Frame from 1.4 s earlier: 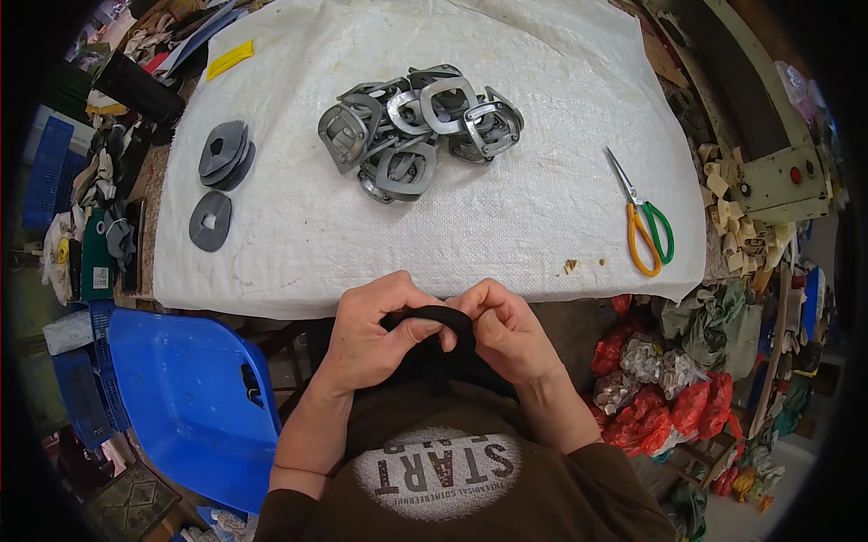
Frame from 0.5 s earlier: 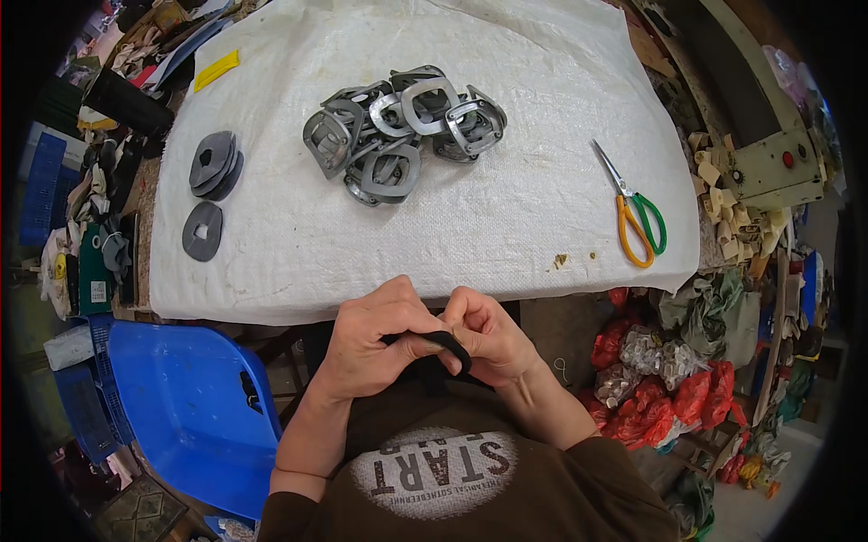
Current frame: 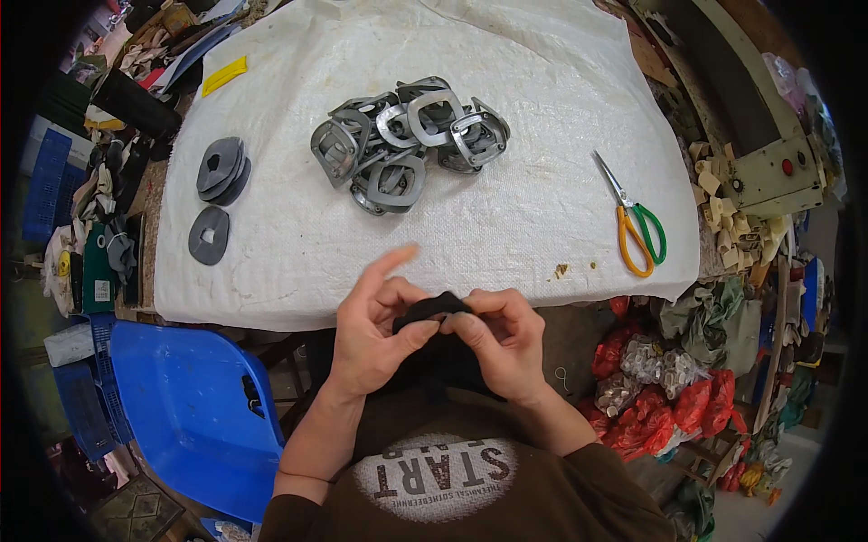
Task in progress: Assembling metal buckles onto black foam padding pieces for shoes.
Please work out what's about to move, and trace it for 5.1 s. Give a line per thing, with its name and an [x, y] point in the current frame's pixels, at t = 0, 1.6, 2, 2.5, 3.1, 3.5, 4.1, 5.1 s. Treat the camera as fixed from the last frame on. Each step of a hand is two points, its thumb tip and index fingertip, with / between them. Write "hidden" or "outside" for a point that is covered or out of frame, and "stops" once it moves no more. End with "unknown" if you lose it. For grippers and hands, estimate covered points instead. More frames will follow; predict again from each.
black fabric-covered metal buckle: [434, 309] [433, 312] [434, 319] [438, 324] [436, 323] [436, 332] stops
left hand: [441, 316]/[434, 296] [425, 318]/[430, 319] [430, 324]/[434, 322] [433, 328]/[434, 328] [436, 330]/[435, 327] [440, 336]/[437, 330] [446, 343]/[442, 329] [449, 341]/[440, 329]
right hand: [452, 325]/[458, 310] [475, 317]/[464, 318] [479, 315]/[474, 325] [471, 305]/[456, 314] [478, 312]/[473, 323] [474, 311]/[465, 321] [468, 324]/[474, 329] [452, 351]/[443, 328]

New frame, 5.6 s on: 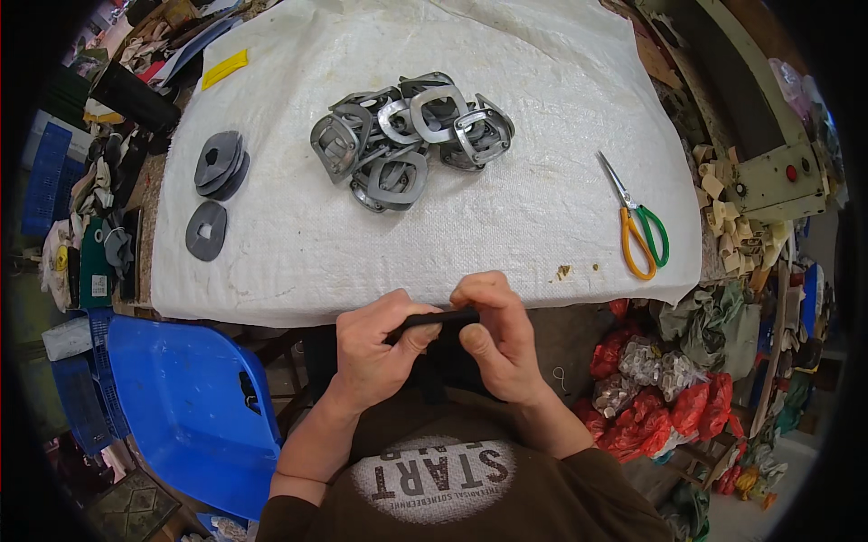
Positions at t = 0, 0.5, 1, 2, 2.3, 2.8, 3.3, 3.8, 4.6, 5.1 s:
black fabric-covered metal buckle: [437, 318] [448, 317] [450, 316] [433, 321] [441, 321] [445, 337] [448, 346] [443, 325] [436, 314] [432, 311]
left hand: [446, 327]/[440, 315] [456, 327]/[453, 311] [439, 318]/[434, 303] [409, 307]/[426, 277] [414, 308]/[432, 291] [429, 312]/[436, 332] [438, 311]/[435, 335] [419, 299]/[425, 317] [410, 293]/[422, 323] [402, 296]/[422, 319]
right hand: [463, 328]/[461, 305] [481, 322]/[467, 307] [476, 319]/[476, 309] [455, 343]/[469, 296] [458, 325]/[453, 288] [456, 313]/[446, 309] [458, 310]/[455, 315] [461, 314]/[453, 314] [459, 308]/[448, 278] [460, 311]/[452, 274]

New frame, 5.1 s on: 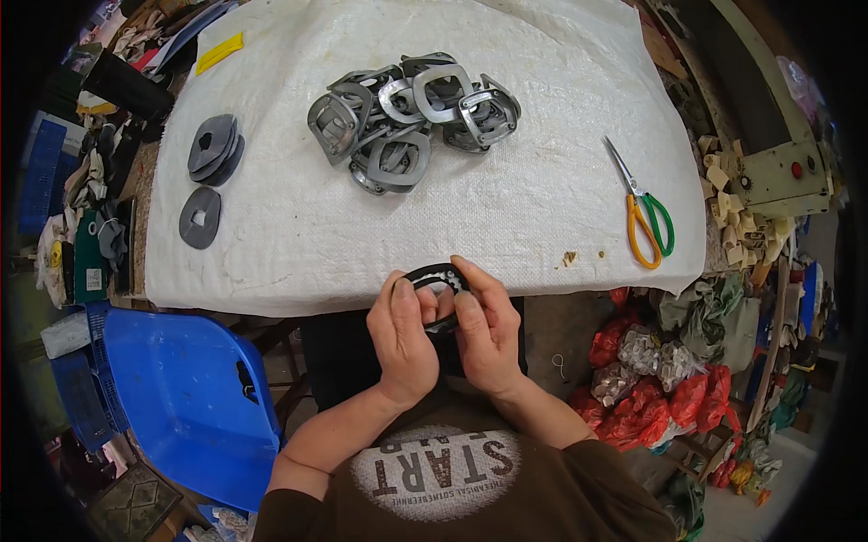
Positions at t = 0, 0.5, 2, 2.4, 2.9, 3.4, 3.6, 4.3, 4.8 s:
black fabric-covered metal buckle: [435, 298] [453, 310] [425, 296] [427, 294] [440, 307] [258, 317] [233, 370] hidden hidden
dark foam pad with center hole: [199, 217] [199, 217] [199, 217] [199, 217] [199, 217] [199, 217] [199, 217] [196, 222] [261, 234]
left hand: [404, 283]/[425, 306] [435, 287]/[446, 319] [393, 273]/[417, 293] [391, 276]/[414, 291] [422, 286]/[431, 300] [237, 321]/[244, 309] [217, 369]/[221, 363] [195, 226]/[180, 228] [258, 233]/[264, 219]
right hand: [464, 298]/[456, 260] [480, 284]/[462, 267] [445, 317]/[443, 266] [426, 327]/[441, 266] [467, 296]/[452, 273] [441, 261]/[431, 236] [439, 249]/[432, 230] [449, 262]/[444, 245] [447, 271]/[442, 254]

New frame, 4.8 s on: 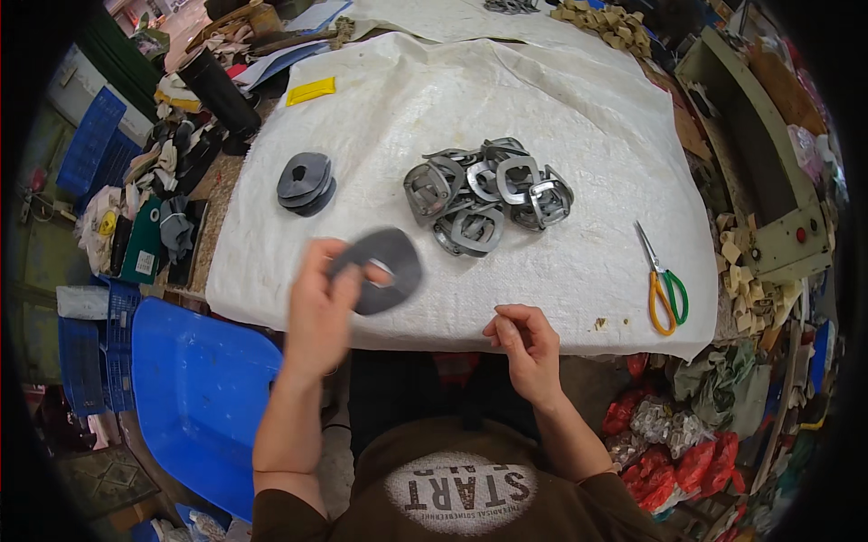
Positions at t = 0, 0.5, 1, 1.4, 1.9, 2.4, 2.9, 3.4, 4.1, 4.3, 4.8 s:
dark foam pad with center hole: [377, 271] [531, 309] [532, 316] [534, 319] [533, 323] [481, 300] [489, 309] [474, 303] [480, 312] stops
left hand: [353, 269]/[359, 258] [504, 331]/[522, 299] [498, 337]/[518, 306] [497, 341]/[522, 310] [497, 342]/[509, 320] [436, 288]/[459, 286] [453, 303]/[471, 294] [469, 331]/[471, 310] stops
right hand: [502, 325]/[499, 310] [516, 342]/[519, 330] [520, 346]/[512, 342] [521, 346]/[519, 347] [511, 352]/[511, 350] [639, 391]/[637, 390] [527, 348]/[540, 337] [482, 328]/[490, 316] [494, 326]/[500, 323] stops

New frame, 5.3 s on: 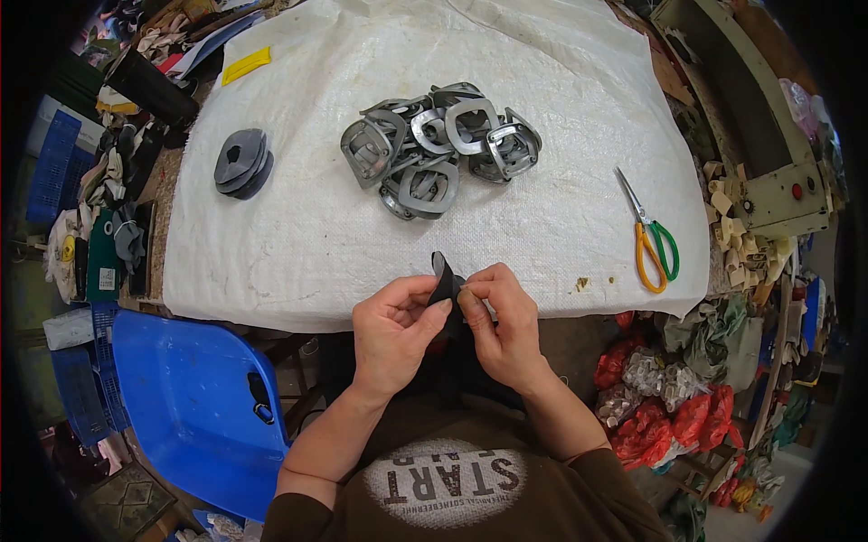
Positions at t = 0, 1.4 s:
dark foam pad with center hole: [442, 283] [399, 271]
left hand: [446, 305]/[442, 279] [374, 283]/[366, 254]
right hand: [462, 299]/[468, 295] [488, 289]/[495, 272]

